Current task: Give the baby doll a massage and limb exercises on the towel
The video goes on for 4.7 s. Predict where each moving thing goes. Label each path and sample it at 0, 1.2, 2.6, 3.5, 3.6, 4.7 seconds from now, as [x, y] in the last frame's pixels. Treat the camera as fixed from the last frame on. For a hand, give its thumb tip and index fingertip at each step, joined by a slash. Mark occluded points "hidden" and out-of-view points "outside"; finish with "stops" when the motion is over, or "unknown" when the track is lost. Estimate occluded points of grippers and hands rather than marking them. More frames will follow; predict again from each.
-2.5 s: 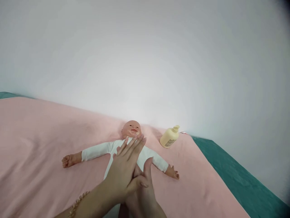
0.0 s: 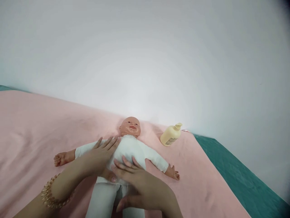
left hand: [116, 180]/[121, 141] [124, 185]/[134, 157] [112, 182]/[118, 142] [120, 187]/[127, 145] [122, 195]/[135, 169] [118, 180]/[123, 140]
right hand: [112, 215]/[111, 164] [134, 159]/[139, 146] [116, 204]/[109, 171] [132, 166]/[139, 147] [134, 163]/[139, 148] [135, 162]/[138, 146]

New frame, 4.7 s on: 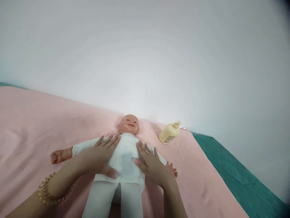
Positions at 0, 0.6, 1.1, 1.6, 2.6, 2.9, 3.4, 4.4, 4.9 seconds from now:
right hand: [133, 159]/[136, 144] [113, 192]/[108, 163] [128, 160]/[132, 143] [130, 160]/[137, 144] unknown

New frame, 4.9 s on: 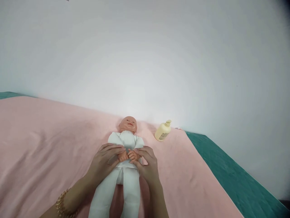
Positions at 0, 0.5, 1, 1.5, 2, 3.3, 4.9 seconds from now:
left hand: [121, 154]/[125, 151] [120, 155]/[126, 147] [111, 147]/[110, 140] unknown
right hand: [131, 159]/[134, 152] [129, 160]/[131, 156] [149, 148]/[152, 143] [169, 146]/[165, 146] [167, 148]/[166, 147] [130, 158]/[130, 152] [167, 149]/[166, 149]

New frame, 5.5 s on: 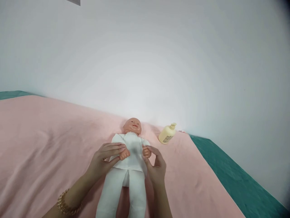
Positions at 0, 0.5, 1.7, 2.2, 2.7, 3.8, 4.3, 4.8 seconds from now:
left hand: [121, 155]/[124, 150] [125, 161]/[130, 162] [89, 136]/[90, 132] [87, 140]/[87, 139] [96, 136]/[91, 133] [124, 156]/[130, 154] [119, 152]/[122, 147] unknown
right hand: [145, 155]/[149, 149] [135, 164]/[133, 158] [167, 148]/[170, 145] [172, 155]/[171, 155] [166, 149]/[170, 145] [136, 163]/[132, 155] [144, 156]/[145, 148] [171, 151]/[172, 148]

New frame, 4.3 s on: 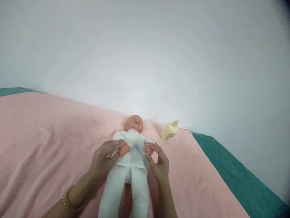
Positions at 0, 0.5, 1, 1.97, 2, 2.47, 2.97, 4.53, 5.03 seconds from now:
right hand: [146, 154]/[148, 146] [173, 149]/[175, 145] [173, 150]/[171, 152] [142, 155]/[142, 149] [141, 156]/[141, 149] [138, 157]/[135, 152] [151, 150]/[154, 143] [169, 150]/[171, 149] [155, 147]/[161, 141]

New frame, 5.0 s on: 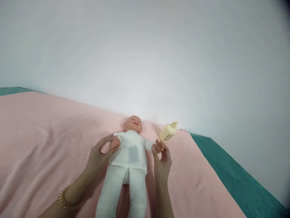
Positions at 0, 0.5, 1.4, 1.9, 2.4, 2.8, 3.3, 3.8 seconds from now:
left hand: [117, 146]/[115, 139] [122, 155]/[128, 151] [95, 132]/[95, 131] [86, 137]/[88, 138] [102, 134]/[101, 131] [116, 146]/[115, 137] [118, 154]/[129, 145] [119, 154]/[131, 147]
right hand: [154, 147]/[159, 142] [135, 156]/[133, 148] [172, 149]/[170, 147] [171, 152]/[169, 153] [164, 149]/[168, 146] [150, 150]/[156, 143] [136, 157]/[133, 148] [135, 157]/[131, 147]

